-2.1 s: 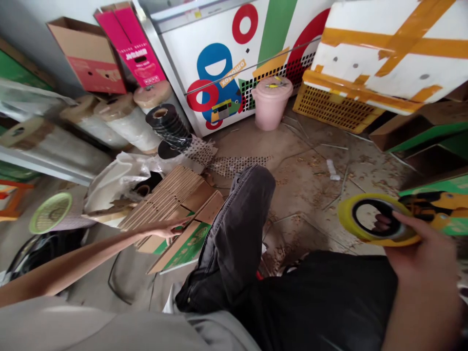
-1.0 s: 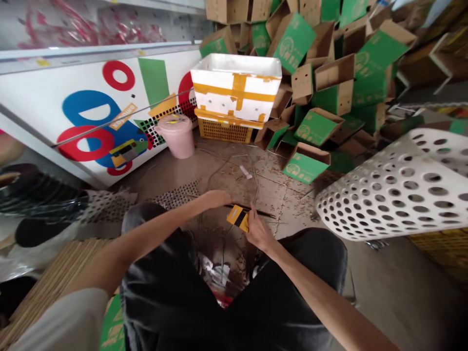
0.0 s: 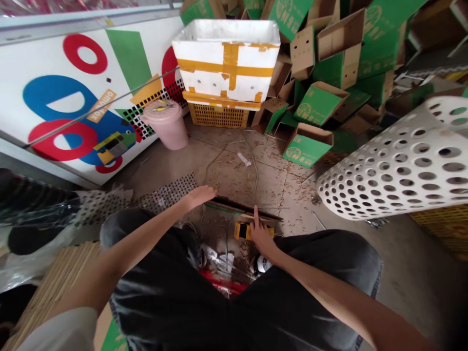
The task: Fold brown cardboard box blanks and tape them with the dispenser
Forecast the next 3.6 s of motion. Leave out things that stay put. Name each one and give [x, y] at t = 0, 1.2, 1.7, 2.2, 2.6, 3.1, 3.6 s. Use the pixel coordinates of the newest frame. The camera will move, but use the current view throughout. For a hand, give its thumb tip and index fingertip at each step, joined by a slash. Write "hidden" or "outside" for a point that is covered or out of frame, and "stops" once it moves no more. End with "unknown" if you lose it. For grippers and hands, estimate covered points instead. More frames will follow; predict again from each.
yellow tape dispenser: [246, 231] [240, 255] [229, 274] [247, 246] [261, 224] [240, 208] [286, 194]
left hand: [211, 196]/[213, 196] [216, 181]/[212, 182] [224, 184]/[219, 184] [230, 185]/[224, 187] [226, 189]/[224, 188] [228, 218]/[225, 213] [241, 213]/[238, 211]
right hand: [258, 231]/[252, 226] [248, 246]/[243, 243] [237, 261]/[230, 253] unknown

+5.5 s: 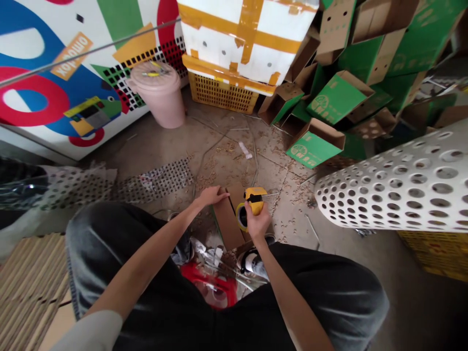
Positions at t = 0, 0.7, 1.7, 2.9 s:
yellow tape dispenser: [252, 206] [242, 201] [238, 202] [235, 201]
left hand: [229, 194]/[220, 193] [230, 193]/[223, 189] [240, 187]/[231, 193] [224, 166]/[219, 171]
right hand: [246, 200]/[255, 205] [233, 203]/[245, 204] [229, 205]/[243, 206] [228, 204]/[241, 204]

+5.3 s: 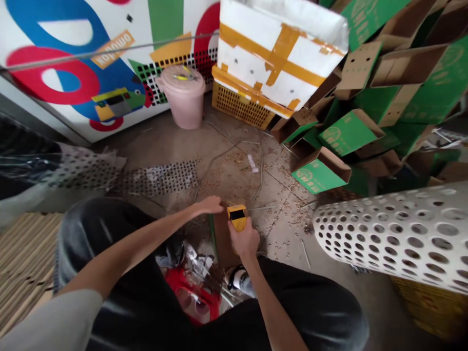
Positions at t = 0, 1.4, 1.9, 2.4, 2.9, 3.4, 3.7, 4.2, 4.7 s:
yellow tape dispenser: [238, 217] [236, 223] [234, 222] [237, 238] [237, 262] [235, 306] [233, 283] [247, 281] [321, 254]
left hand: [224, 208]/[221, 207] [227, 212]/[233, 210] [248, 200]/[249, 195] [250, 215]/[253, 207] [250, 216]/[252, 209] [250, 217]/[250, 208] [249, 217]/[249, 209] [248, 216]/[248, 208] [239, 262]/[248, 242]
right hand: [231, 222]/[243, 224] [230, 222]/[244, 225] [229, 227]/[241, 228] [232, 245]/[243, 246] [232, 265]/[243, 264] [231, 314]/[242, 309] [229, 290]/[240, 286] [242, 287]/[253, 287] [318, 251]/[319, 253]

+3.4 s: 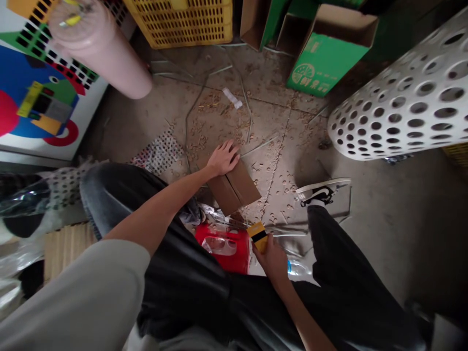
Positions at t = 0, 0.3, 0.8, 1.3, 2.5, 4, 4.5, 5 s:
yellow tape dispenser: [258, 238] [250, 222] [258, 216] [318, 154] [328, 157] [304, 161] [263, 175] [241, 178]
brown and green cardboard box: [233, 185] [232, 187] [231, 187] [228, 183] [221, 165] [232, 182] [229, 179] [229, 178]
left hand: [239, 157]/[240, 149] [239, 157]/[239, 150] [238, 157]/[237, 150] [245, 203]/[246, 182] [223, 150]/[208, 136] [245, 203]/[235, 167] [214, 157]/[210, 152] [209, 150]/[211, 154]
right hand: [255, 244]/[266, 238] [248, 228]/[259, 222] [253, 222]/[267, 219] [309, 150]/[319, 154] [314, 156]/[330, 160] [290, 162]/[308, 161] [255, 177]/[271, 171] [232, 183]/[246, 179]

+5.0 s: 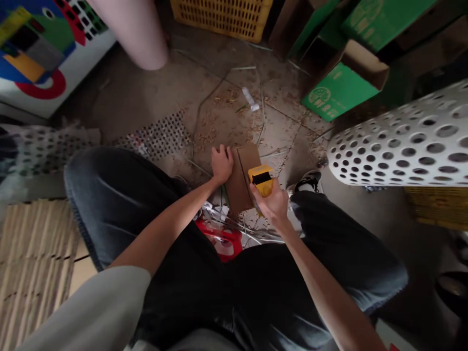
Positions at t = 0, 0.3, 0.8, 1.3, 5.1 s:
yellow tape dispenser: [262, 181] [248, 154] [258, 183] [245, 139] hidden
brown and green cardboard box: [242, 178] [240, 184] [239, 176] [240, 181] [248, 215]
right hand: [253, 185]/[265, 183] [238, 157]/[254, 156] [246, 183]/[262, 180] [235, 145]/[251, 144] [257, 206]/[261, 204]

